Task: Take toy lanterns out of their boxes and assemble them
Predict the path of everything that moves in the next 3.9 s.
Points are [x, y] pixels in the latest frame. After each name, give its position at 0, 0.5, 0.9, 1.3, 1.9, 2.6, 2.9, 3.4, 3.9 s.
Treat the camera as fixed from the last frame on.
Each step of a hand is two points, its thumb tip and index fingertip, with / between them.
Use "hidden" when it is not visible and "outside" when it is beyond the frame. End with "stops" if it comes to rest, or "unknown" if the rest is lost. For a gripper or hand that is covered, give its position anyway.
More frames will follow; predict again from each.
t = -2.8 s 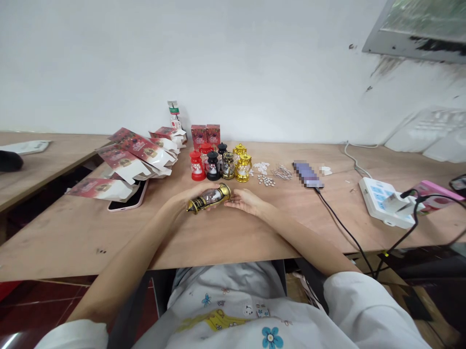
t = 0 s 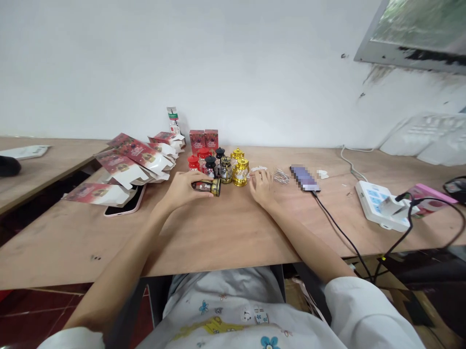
bronze toy lantern: [207, 186] [194, 174] stops
red cardboard lantern box: [197, 141] [197, 141] [197, 141] [195, 139] [194, 137] [240, 176] [240, 191] [237, 192] [248, 190]
left hand: [214, 195]/[214, 182] [206, 190]/[215, 193] [197, 135]/[201, 126] unknown
right hand: [251, 177]/[251, 176] [252, 179]/[251, 175] [251, 179]/[250, 176] [252, 178]/[251, 174] [252, 179]/[249, 174] [258, 172]/[250, 166] [252, 183]/[248, 180] [249, 185]/[244, 181] [259, 178]/[249, 176]

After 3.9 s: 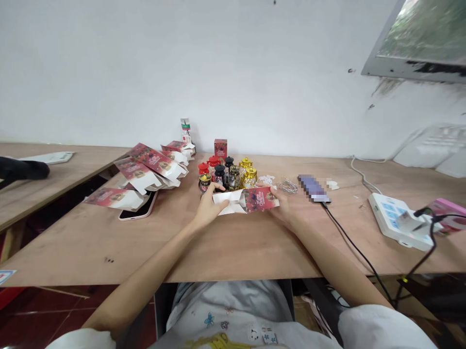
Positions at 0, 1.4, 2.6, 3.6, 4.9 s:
red cardboard lantern box: [258, 200] [252, 202] [253, 195] [263, 186] [260, 191]
left hand: [225, 202]/[224, 192] [233, 206]/[229, 205] [232, 198]/[229, 181] [245, 215]/[251, 200] [245, 216]/[252, 218]
right hand: [269, 188]/[258, 186] [267, 195]/[258, 185] [252, 209]/[256, 186] [276, 181]/[262, 181] [273, 186]/[259, 186]

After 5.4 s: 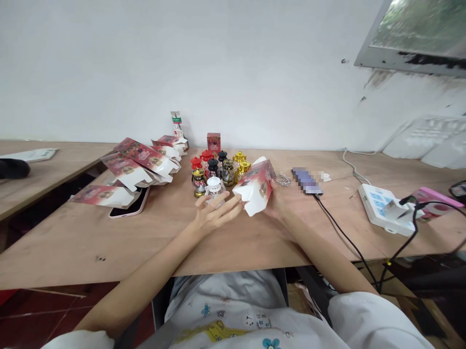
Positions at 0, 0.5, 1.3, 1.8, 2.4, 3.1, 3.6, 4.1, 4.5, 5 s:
red cardboard lantern box: [255, 184] [255, 188] [257, 186] [238, 213] [90, 249] [118, 211] [107, 210] stops
left hand: [234, 205]/[241, 206] [238, 214]/[244, 219] [234, 209]/[241, 213] [184, 248]/[191, 262] [64, 271]/[77, 244] [105, 224]/[106, 197] [198, 227]/[196, 198] [220, 205]/[212, 192] [215, 198]/[209, 190] [217, 199]/[210, 193]
right hand: [270, 179]/[251, 179] [270, 179]/[248, 183] [276, 179]/[256, 178] [247, 197]/[227, 185] [175, 250]/[175, 232] [212, 209]/[207, 186] [222, 203]/[216, 193] [232, 201]/[230, 200] [244, 183]/[243, 189] [238, 188]/[236, 190]

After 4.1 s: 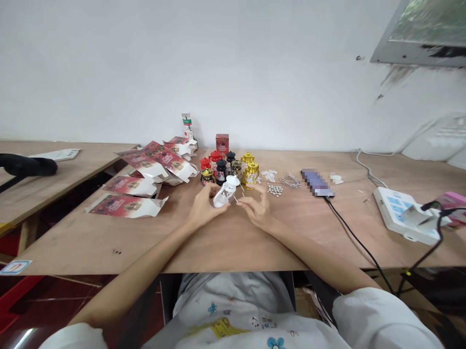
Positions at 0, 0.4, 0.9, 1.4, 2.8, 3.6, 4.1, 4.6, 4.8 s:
white toy lantern: [226, 192] [227, 193] [228, 196] [224, 197] [226, 203] [226, 204] [228, 206] [229, 203] [229, 203]
left hand: [228, 205]/[220, 191] [223, 198]/[217, 189] [225, 199]/[218, 192] [227, 205]/[218, 186] [230, 209]/[229, 190] [229, 208]/[228, 195] [233, 212]/[230, 198] stops
right hand: [240, 201]/[238, 200] [252, 184]/[251, 189] [246, 189]/[244, 191] [293, 171]/[292, 173] [233, 207]/[231, 209] [235, 207]/[233, 208] [236, 204]/[235, 205] [237, 203]/[236, 202] [233, 201]/[231, 201]

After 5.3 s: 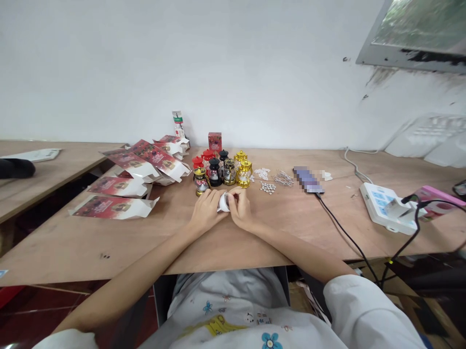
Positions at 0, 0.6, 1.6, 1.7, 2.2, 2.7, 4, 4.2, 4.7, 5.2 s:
white toy lantern: [224, 202] [222, 201] [222, 202] [223, 202] [223, 201] [223, 203] [225, 210] [225, 208] [225, 204] [220, 184]
left hand: [228, 207]/[226, 194] [224, 208]/[224, 194] [224, 208]/[223, 194] [224, 208]/[223, 194] [225, 208]/[224, 194] [226, 208]/[225, 194] [231, 213]/[230, 201] [232, 212]/[230, 200] [229, 207]/[228, 195] [242, 191]/[244, 191]
right hand: [231, 195]/[231, 195] [256, 173]/[255, 174] [265, 191]/[266, 191] [264, 190]/[266, 191] [263, 190]/[265, 188] [269, 170]/[268, 172] [228, 212]/[229, 212] [229, 211]/[229, 210] [236, 200]/[236, 201] [243, 198]/[242, 196]

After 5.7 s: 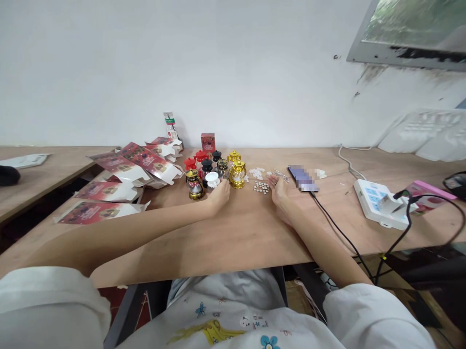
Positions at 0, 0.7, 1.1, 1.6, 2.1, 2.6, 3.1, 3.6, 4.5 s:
red cardboard lantern box: [208, 142] [208, 142] [208, 142] [208, 141] [237, 139] [210, 188] [201, 182] [212, 188] [189, 185]
left hand: [237, 198]/[239, 193] [251, 229]/[257, 210] [249, 224]/[257, 209] [250, 224]/[258, 212] [245, 281]/[261, 283] [210, 195]/[210, 186] [202, 187]/[199, 180] [217, 200]/[213, 189] [189, 198]/[186, 185]
right hand: [274, 178]/[272, 175] [271, 171]/[267, 168] [218, 140]/[216, 127] [205, 146]/[211, 130] [261, 138]/[264, 123] [255, 186]/[239, 173] [236, 193]/[227, 194] [231, 195]/[231, 186] [260, 172]/[264, 172]

